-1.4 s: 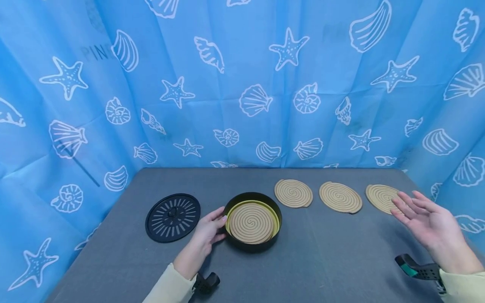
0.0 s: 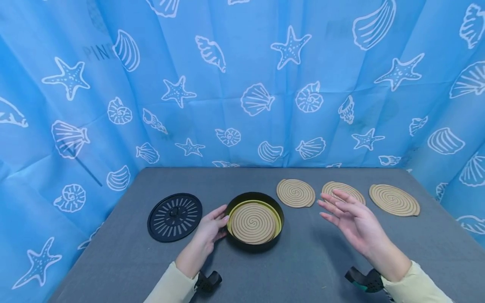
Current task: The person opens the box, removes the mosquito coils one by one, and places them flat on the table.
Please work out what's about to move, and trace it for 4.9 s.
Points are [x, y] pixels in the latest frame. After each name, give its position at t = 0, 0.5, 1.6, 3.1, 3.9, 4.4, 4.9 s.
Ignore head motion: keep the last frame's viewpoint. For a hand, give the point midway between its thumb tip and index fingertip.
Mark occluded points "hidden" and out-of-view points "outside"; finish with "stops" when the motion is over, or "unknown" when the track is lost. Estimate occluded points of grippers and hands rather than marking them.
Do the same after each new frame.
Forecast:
tan spiral mosquito coil: [253, 223] [253, 223] [253, 223] [251, 222] [251, 220] [250, 220] [262, 209]
right hand: [338, 194] [307, 201] [272, 199] [269, 196] [263, 197] [262, 204] [276, 193]

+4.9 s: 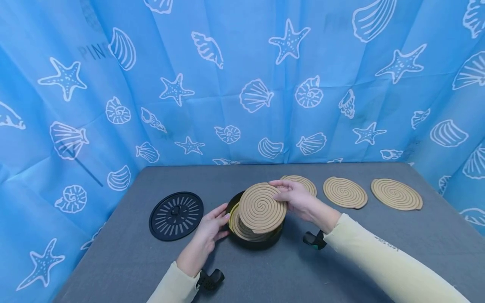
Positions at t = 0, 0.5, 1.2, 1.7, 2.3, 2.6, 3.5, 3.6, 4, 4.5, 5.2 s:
tan spiral mosquito coil: [262, 207] [289, 205] [318, 220] [312, 235] [310, 236] stops
right hand: [277, 190] [303, 187] [330, 202] [327, 218] [324, 220] [326, 216] [313, 200] [308, 198] [288, 198] [275, 199] [272, 201]

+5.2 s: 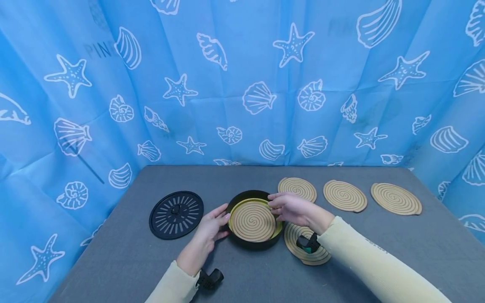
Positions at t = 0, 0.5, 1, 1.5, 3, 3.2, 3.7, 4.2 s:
tan spiral mosquito coil: [253, 221] [252, 222] [251, 220] [250, 219] [256, 210] [266, 206] [298, 204] [330, 208]
right hand: [273, 202] [270, 202] [272, 198] [271, 196] [271, 200] [282, 196] [315, 193] [347, 197]

